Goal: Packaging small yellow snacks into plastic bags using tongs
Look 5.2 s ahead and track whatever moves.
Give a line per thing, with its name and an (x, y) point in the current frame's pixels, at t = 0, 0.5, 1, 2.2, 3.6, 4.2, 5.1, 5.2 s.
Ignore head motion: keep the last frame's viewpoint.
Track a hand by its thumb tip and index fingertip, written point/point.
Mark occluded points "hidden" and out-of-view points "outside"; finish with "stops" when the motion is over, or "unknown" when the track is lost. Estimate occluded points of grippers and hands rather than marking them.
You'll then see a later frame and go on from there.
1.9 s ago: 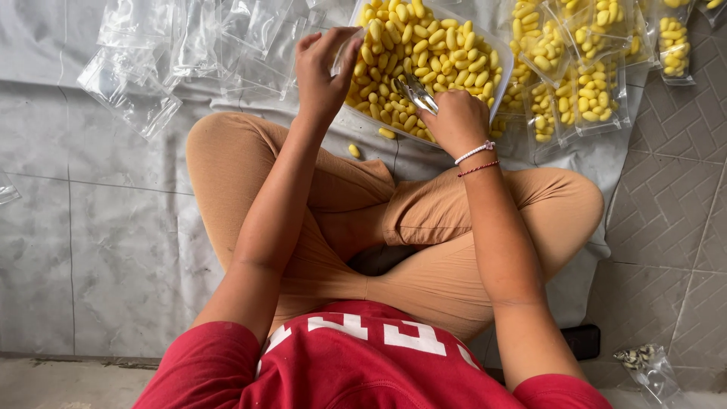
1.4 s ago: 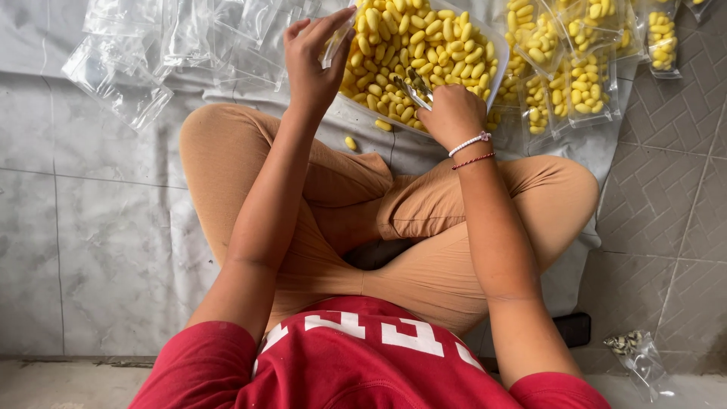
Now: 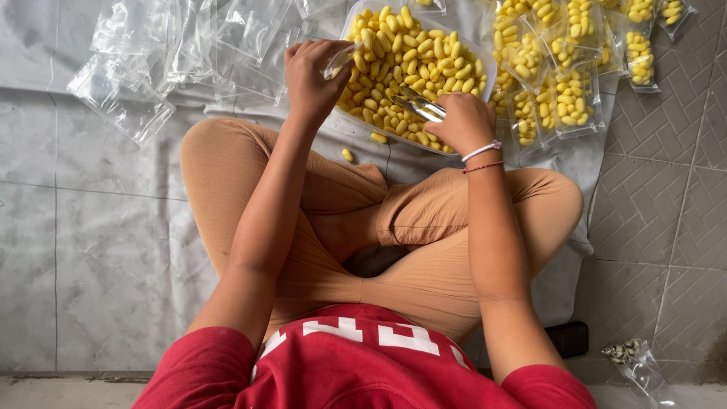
metal tongs: (425, 108) (435, 110) (424, 106) (384, 80) (403, 111) (438, 89) (433, 78) (433, 72)
clear plastic bag: (340, 61) (332, 59) (333, 57) (347, 65) (355, 89) (345, 62) (317, 74) (325, 79)
left hand: (351, 60)/(352, 46) (337, 54)/(349, 41) (345, 54)/(349, 39) (370, 79)/(354, 32) (372, 109)/(382, 59) (362, 72)/(350, 35) (293, 30)/(307, 37) (313, 38)/(319, 40)
right hand: (430, 125)/(438, 114) (441, 125)/(443, 108) (427, 118)/(433, 109) (392, 103)/(393, 77) (409, 127)/(408, 103) (438, 114)/(443, 78) (436, 100)/(440, 75) (436, 94)/(440, 70)

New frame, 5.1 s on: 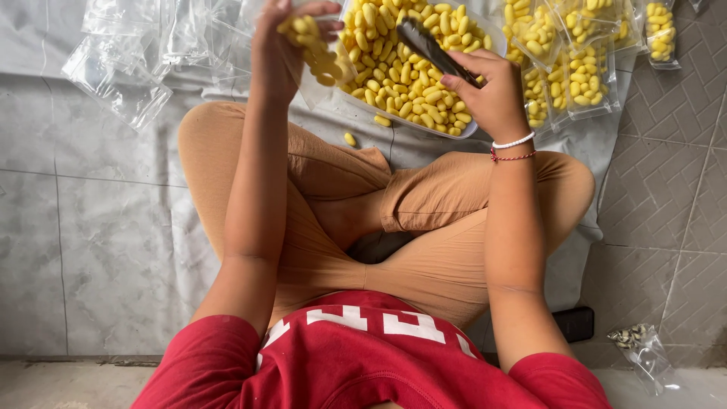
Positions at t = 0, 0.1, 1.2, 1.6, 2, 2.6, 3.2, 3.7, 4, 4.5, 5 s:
metal tongs: (438, 55) (439, 47) (413, 66) (414, 65) (444, 72) (417, 94) (411, 97) (410, 84) (408, 96) hidden hidden
clear plastic bag: (316, 51) (325, 56) (357, 80) (356, 79) (347, 64) (340, 58) (312, 48) (325, 62) (357, 75) (377, 95) (381, 106)
left hand: (290, 3)/(305, 11) (311, 11)/(318, 14) (381, 90)/(389, 62) (380, 88)/(392, 56) (346, 43)/(368, 22) (327, 13)/(355, 3) (318, 6)/(327, 0) (335, 23)/(331, 35) (385, 55)/(381, 65) (397, 87)/(395, 87) (397, 89)/(392, 83)
right hand: (441, 78)/(446, 51) (442, 72)/(447, 45) (422, 87)/(419, 63) (427, 87)/(421, 64) (443, 90)/(453, 67) (422, 117)/(433, 95) (418, 118)/(429, 96) (413, 107)/(427, 84) (414, 85)/(417, 62) (404, 90)/(401, 85) (404, 90)/(406, 86)

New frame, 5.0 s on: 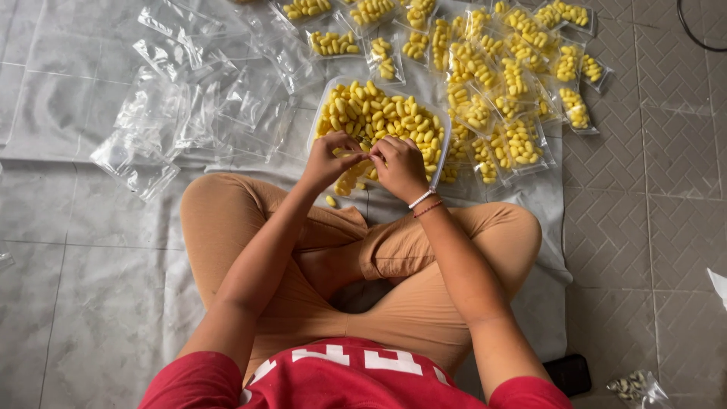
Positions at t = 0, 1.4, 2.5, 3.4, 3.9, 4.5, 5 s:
clear plastic bag: (353, 170) (356, 182) (354, 182) (361, 188) (364, 174) (498, 93) (491, 98)
left hand: (365, 156)/(360, 152) (359, 152)/(356, 150) (350, 151)/(347, 146) (356, 162)/(353, 158) (354, 153)/(351, 147) (315, 112)/(322, 115) (306, 111)/(314, 114)
right hand: (371, 157)/(372, 154) (370, 152)/(376, 154) (380, 155)/(381, 159) (376, 165)/(378, 166) (382, 159)/(381, 159) (508, 109)/(503, 112) (500, 110)/(501, 111)

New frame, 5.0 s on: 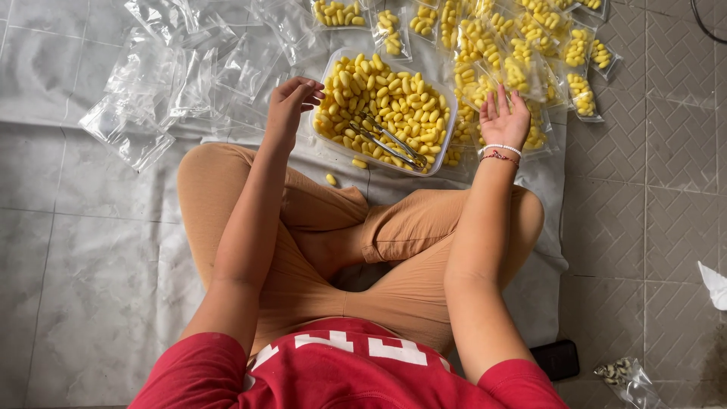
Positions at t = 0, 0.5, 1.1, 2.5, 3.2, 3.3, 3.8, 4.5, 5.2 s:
clear plastic bag: (244, 111) (244, 111) (244, 111) (258, 71) (348, 101) (350, 102) (346, 87) (343, 102) (336, 107)
left hand: (314, 81)/(322, 85) (315, 116)/(298, 98) (313, 155)/(285, 108) (272, 101)/(273, 89) (354, 109)/(355, 101) (361, 115)/(360, 107) (370, 132)/(344, 77) (335, 105)/(340, 67) (279, 78)/(313, 62)
right hand: (512, 90)/(512, 92) (516, 84)/(507, 84) (509, 83)/(501, 84) (497, 78)/(488, 79) (376, 105)/(365, 105) (375, 104)/(366, 105) (346, 123)/(344, 104) (353, 114)/(353, 122) (347, 115)/(349, 119)

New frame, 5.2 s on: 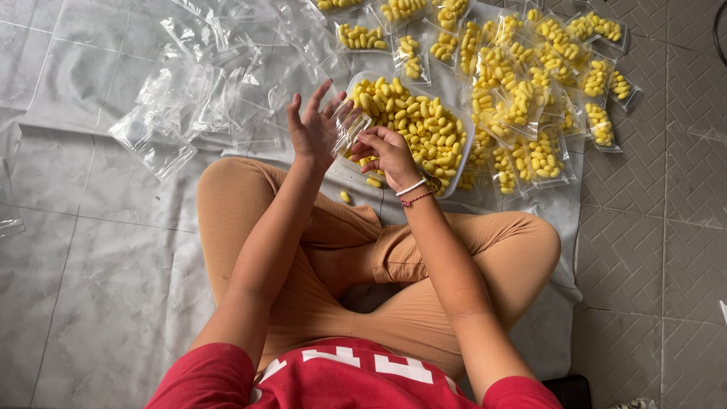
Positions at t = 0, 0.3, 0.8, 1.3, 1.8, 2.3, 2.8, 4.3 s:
clear plastic bag: (349, 130) (344, 131) (343, 124) (339, 126) (341, 125) (352, 125) (334, 127) (330, 125)
left hand: (295, 97)/(330, 82) (289, 98)/(323, 86) (299, 98)/(332, 89) (296, 95)/(326, 92) (297, 95)/(330, 85) (303, 103)/(352, 86) (295, 98)/(333, 110) (288, 102)/(346, 93)
right hand: (359, 134)/(361, 138) (357, 138)/(356, 141) (347, 136)/(336, 135) (352, 137)/(332, 128) (357, 133)/(333, 126) (359, 123)/(349, 139) (350, 137)/(331, 129) (345, 130)/(324, 118)

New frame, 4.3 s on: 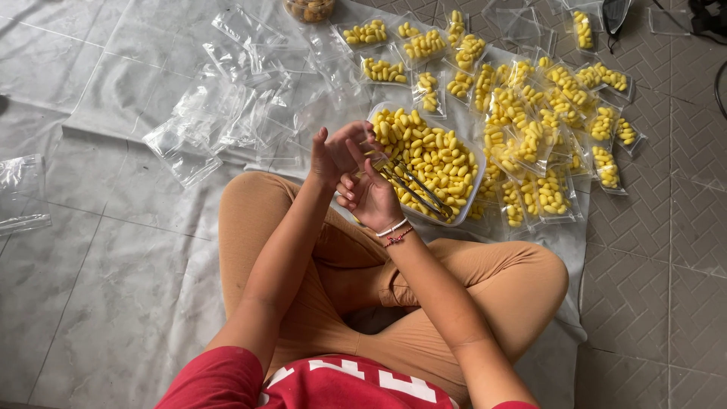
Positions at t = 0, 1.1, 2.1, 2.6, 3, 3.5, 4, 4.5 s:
metal tongs: (416, 189) hidden (416, 162) (432, 166) (430, 165) (428, 162) (388, 165) (371, 159)
clear plastic bag: (354, 151) (310, 140) (308, 139) (309, 138) (311, 138) (314, 134) (326, 133) (346, 141)
left hand: (319, 128)/(371, 123) (282, 116)/(313, 128) (279, 115)/(307, 126) (280, 115)/(308, 126) (285, 114)/(314, 125) (286, 116)/(321, 121) (287, 120)/(331, 116) (312, 121)/(352, 124)
right hand: (368, 157)/(349, 144) (375, 170)/(369, 158) (411, 182)/(425, 177) (431, 182)/(442, 185) (431, 178)/(434, 178) (429, 177)/(431, 172) (400, 180)/(399, 167) (379, 177)/(382, 163)

